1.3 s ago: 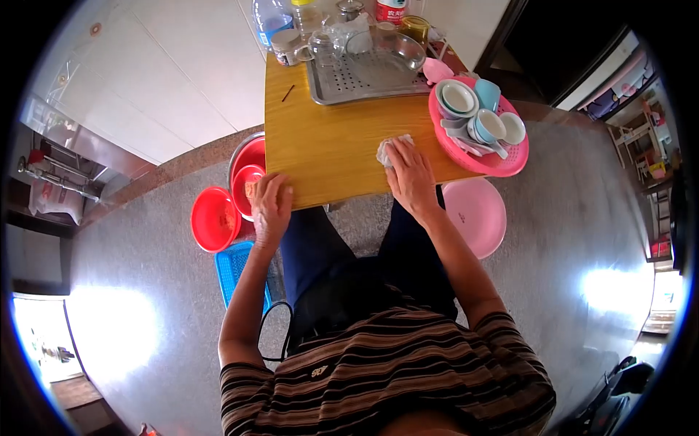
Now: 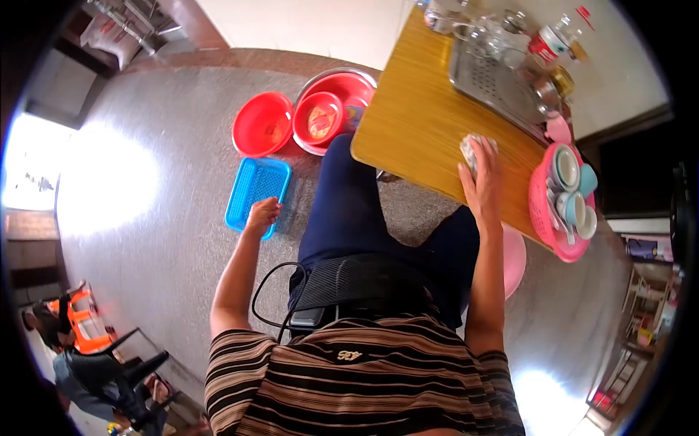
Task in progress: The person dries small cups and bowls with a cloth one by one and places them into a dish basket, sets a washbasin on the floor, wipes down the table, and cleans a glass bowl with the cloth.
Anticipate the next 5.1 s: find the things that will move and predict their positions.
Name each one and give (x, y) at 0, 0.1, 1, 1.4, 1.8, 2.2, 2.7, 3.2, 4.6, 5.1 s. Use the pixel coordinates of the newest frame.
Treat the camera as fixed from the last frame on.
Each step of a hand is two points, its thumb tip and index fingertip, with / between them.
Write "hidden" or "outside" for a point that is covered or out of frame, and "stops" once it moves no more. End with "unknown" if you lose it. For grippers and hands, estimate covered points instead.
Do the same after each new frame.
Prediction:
white wiping cloth: (476, 150) (468, 158) (475, 156) (482, 159) (508, 179) (513, 178) (518, 180) (514, 183) (402, 129) (423, 119)
clear glass bowl: (532, 89) (532, 89) (532, 89) (532, 89) (532, 89) (532, 89) (532, 85) (457, 126) (431, 121) (430, 121)
left hand: (277, 199)/(279, 204) (277, 211)/(279, 215) (272, 211)/(272, 209) (281, 169)/(281, 166) (419, 115)/(422, 111) (515, 77)/(501, 78) (515, 86)/(508, 92) (409, 123)/(419, 127) (412, 73)/(414, 71) (413, 75)/(412, 76)
right hand: (467, 169)/(475, 148) (456, 173)/(466, 150) (456, 175)/(474, 151) (474, 179)/(481, 156) (500, 200)/(507, 179) (508, 196)/(518, 178) (509, 197)/(522, 182) (507, 198)/(518, 182) (402, 138)/(400, 113) (431, 122)/(431, 111)

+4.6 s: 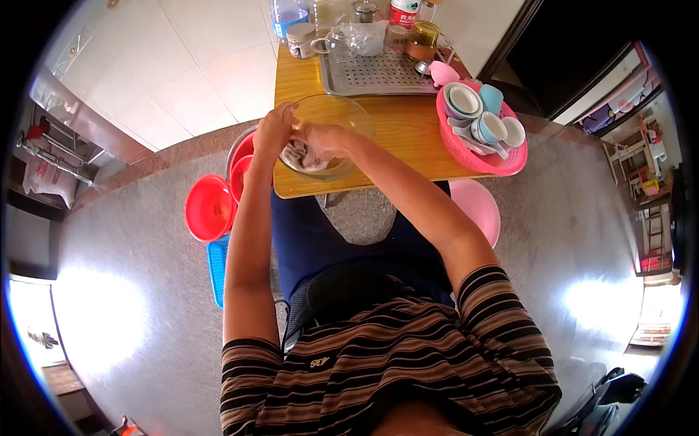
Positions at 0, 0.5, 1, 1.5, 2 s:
white wiping cloth: (304, 155) (317, 138) (330, 148) (309, 158) (312, 138)
right hand: (307, 162)/(296, 144) (324, 137)/(321, 128) (336, 146)/(329, 139) (316, 168)/(302, 151) (318, 140)/(312, 123)

